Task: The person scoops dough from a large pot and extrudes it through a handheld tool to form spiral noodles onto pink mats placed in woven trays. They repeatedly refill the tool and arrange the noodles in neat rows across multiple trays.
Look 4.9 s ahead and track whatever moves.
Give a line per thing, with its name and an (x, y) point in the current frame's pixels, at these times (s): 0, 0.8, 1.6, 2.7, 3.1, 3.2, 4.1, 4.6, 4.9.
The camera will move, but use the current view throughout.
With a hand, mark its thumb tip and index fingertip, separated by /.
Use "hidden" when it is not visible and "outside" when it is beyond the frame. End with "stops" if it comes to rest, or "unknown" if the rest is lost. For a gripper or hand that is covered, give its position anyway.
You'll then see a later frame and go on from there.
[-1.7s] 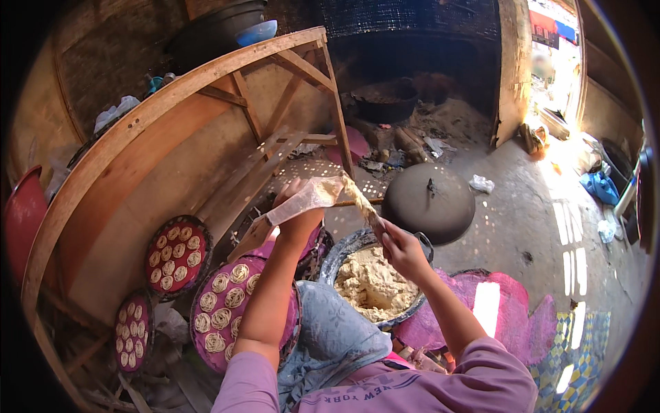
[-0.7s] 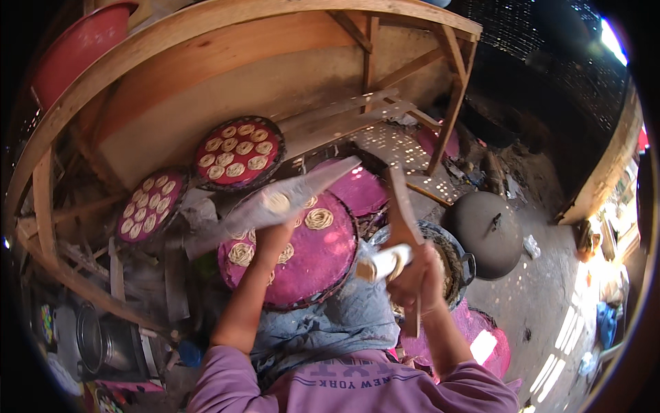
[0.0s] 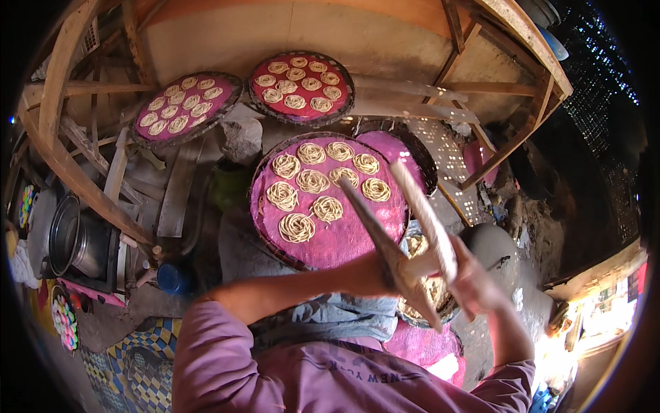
wooden press mold with brass cylinder: (394, 260) (356, 212) (368, 220) (390, 204) (396, 206) (401, 214) (378, 188) (370, 183) (370, 181)
wooden press plunger: (433, 232) (376, 185) (392, 201) (405, 184) (411, 186) (416, 196) (391, 168) (381, 163) (381, 160)
left hand: (407, 295)/(404, 283) (273, 128)/(303, 121) (288, 132)/(306, 132) (315, 122)/(344, 121) (317, 114)/(345, 118) (328, 123)/(353, 129) (299, 91)/(317, 98) (299, 104)/(318, 111) (295, 97)/(319, 104)
right hand: (450, 270)/(432, 244) (415, 202)/(395, 232) (437, 201)/(396, 233) (441, 201)/(422, 232) (447, 203)/(436, 245) (451, 211)/(439, 248) (428, 182)/(396, 204) (410, 173)/(409, 213) (412, 172)/(417, 215)

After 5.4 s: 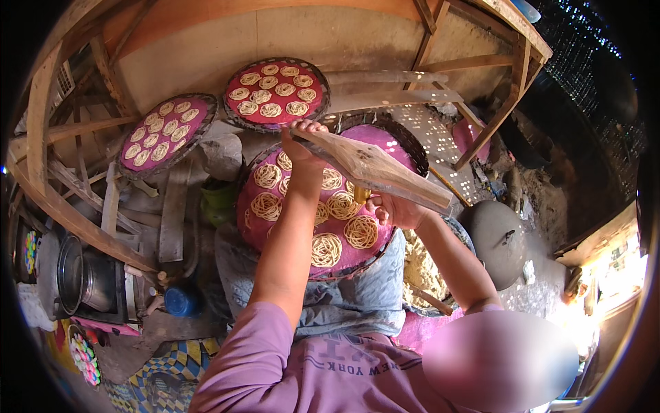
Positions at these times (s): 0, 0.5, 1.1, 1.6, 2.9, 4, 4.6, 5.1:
wooden press mold with brass cylinder: (361, 188) (329, 174) (276, 184) (318, 188) (329, 194) (242, 331) hidden hidden
wooden press plunger: (369, 165) (335, 151) (273, 160) (335, 167) (331, 175) (246, 320) hidden hidden
woven tray with pink mat and noodle spirals: (317, 210) (317, 210) (317, 210) (317, 210) (317, 210) (321, 209) (400, 86) (376, 89)
left hand: (279, 122)/(289, 126) (232, 102)/(244, 110) (143, 111)/(148, 126) (224, 93)/(247, 102) (239, 138)/(249, 146) (137, 276)/(180, 301) (152, 249)/(190, 272) (162, 218)/(195, 242)
right hand: (395, 161)/(362, 187) (360, 186)/(355, 177) (324, 211)/(319, 191) (391, 165)/(368, 203) (359, 170)/(330, 193) (400, 210)/(382, 210) (437, 120)/(432, 115) (387, 125)/(380, 130)

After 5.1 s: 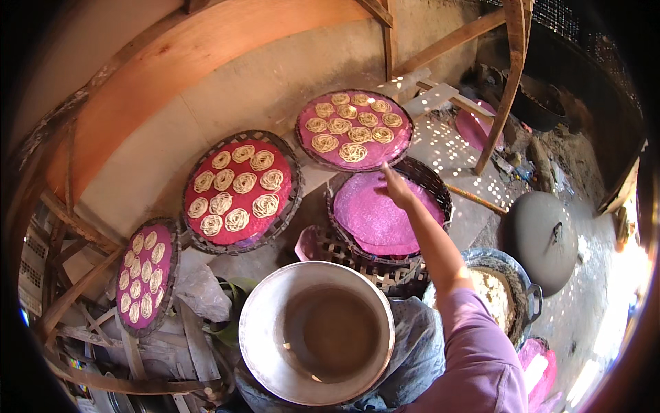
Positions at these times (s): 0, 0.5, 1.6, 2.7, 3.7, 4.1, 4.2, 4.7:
stack of round pink mats: (386, 214) (382, 210) (485, 216) (592, 314) (534, 371) stops
left hand: (172, 401)/outside (173, 380)/(212, 398) (177, 406)/outside (174, 393)/(213, 411) outside outside outside outside
right hand: (384, 168)/(378, 175) (412, 212)/(424, 214) (521, 236)/(517, 236) (581, 370)/(581, 361) (510, 326)/(516, 316) (410, 332)/(412, 313) (409, 335)/(411, 316) (569, 342)/(580, 324)

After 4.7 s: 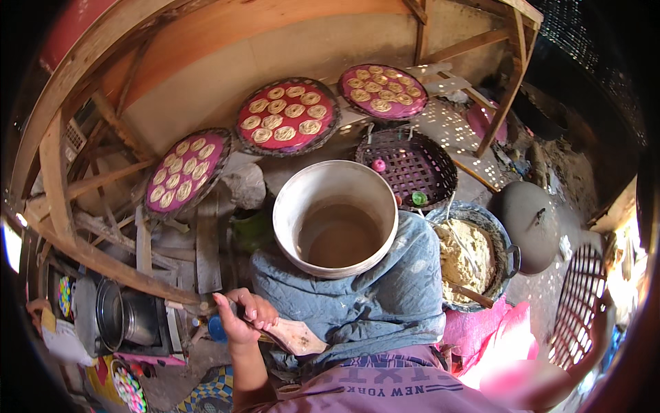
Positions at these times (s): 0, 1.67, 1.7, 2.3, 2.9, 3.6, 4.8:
wooden press mold with brass cylinder: (289, 344) (392, 258) (378, 242) (164, 225) (172, 219) hidden hidden
wooden press plunger: (296, 337) (372, 223) (355, 207) (156, 207) (154, 216) hidden hidden
flat woven lattice tray: (577, 308) (349, 216) stops
small pink cup: (378, 165) (378, 165) (378, 165) (378, 165) (378, 165) (378, 165) (524, 276)
left hand: (206, 293)/(246, 317) (405, 281)/(414, 266) (376, 265)/(384, 259) (167, 241)/(172, 250) (171, 239)/(180, 248) (177, 245)/(184, 257) (213, 207)/(216, 221)
right hand: (544, 286)/(554, 275) (460, 244)/(463, 245) (464, 244)/(464, 245) (403, 217)/(403, 217) (445, 185)/(443, 185) (398, 193)/(397, 184) (514, 283)/(525, 282)

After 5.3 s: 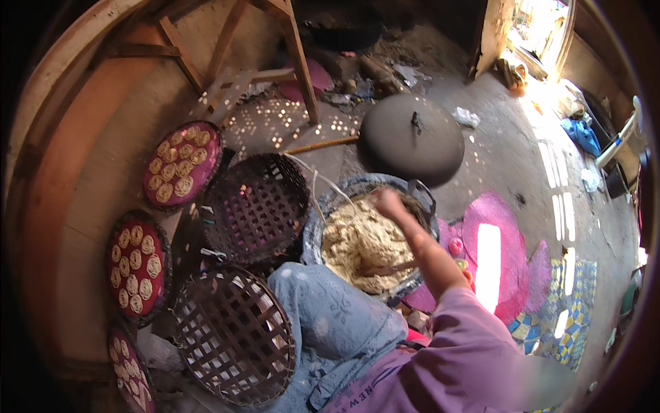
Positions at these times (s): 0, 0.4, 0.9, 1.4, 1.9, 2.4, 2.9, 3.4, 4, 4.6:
wooden press mold with brass cylinder: hidden hidden hidden hidden (239, 352) (271, 266) (222, 227) (171, 298) (206, 321) (308, 261)
wooden press plunger: hidden hidden hidden (324, 357) (315, 349) (357, 211) (313, 264) hidden hidden (211, 284)
flat dough spatula: (390, 269) (390, 269) (390, 269) (390, 269) (390, 269) (390, 269) (390, 269) (388, 264) (392, 263) (439, 253)
left hand: outside outside (165, 385)/(175, 392) (252, 381)/(253, 386) (292, 367)/(282, 360) (287, 283)/(276, 241) (256, 226)/(258, 215) (181, 291)/(156, 274) (202, 302)/(186, 312) (311, 254)/(292, 250)
right hand: (374, 201)/(378, 200) (312, 111)/(316, 104) (137, 256)/(127, 229) unknown

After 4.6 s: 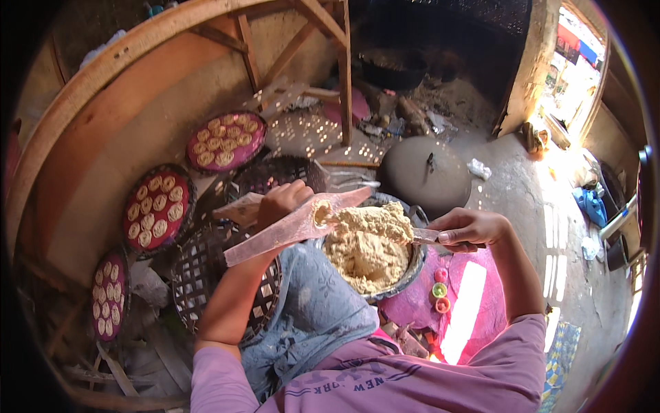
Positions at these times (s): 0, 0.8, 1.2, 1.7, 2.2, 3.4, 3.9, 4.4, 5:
wooden press mold with brass cylinder: (315, 217) (306, 188) (310, 182) (321, 190) (288, 150) (272, 346) (208, 312) (182, 312) (173, 340)
wooden press plunger: (239, 211) (224, 218) (235, 213) (238, 212) (223, 207) (251, 317) (154, 287) (127, 294) (121, 332)
flat dough spatula: (410, 233) (378, 188) (374, 191) (362, 195) (355, 207) hidden (395, 277) (395, 277) hidden
round pink mat: (418, 299) (418, 299) (418, 299) (418, 299) (418, 299) (418, 299) (418, 299) (421, 296) (440, 265)
left hand: (318, 214)/(307, 204) (312, 189)/(305, 184) (318, 184)/(307, 177) (326, 187)/(312, 177) (296, 150)/(292, 145) (287, 347)/(280, 314) (204, 326)/(206, 337) (176, 328)/(183, 338) (174, 349)/(180, 363)
right hand: (437, 242)/(422, 246) (431, 207)/(419, 196) (423, 206)/(412, 192) (400, 212)/(387, 198) (380, 235)/(378, 233) (276, 343)/(255, 290) (444, 284)/(450, 285) (428, 313)/(427, 316) (438, 252)/(440, 230)

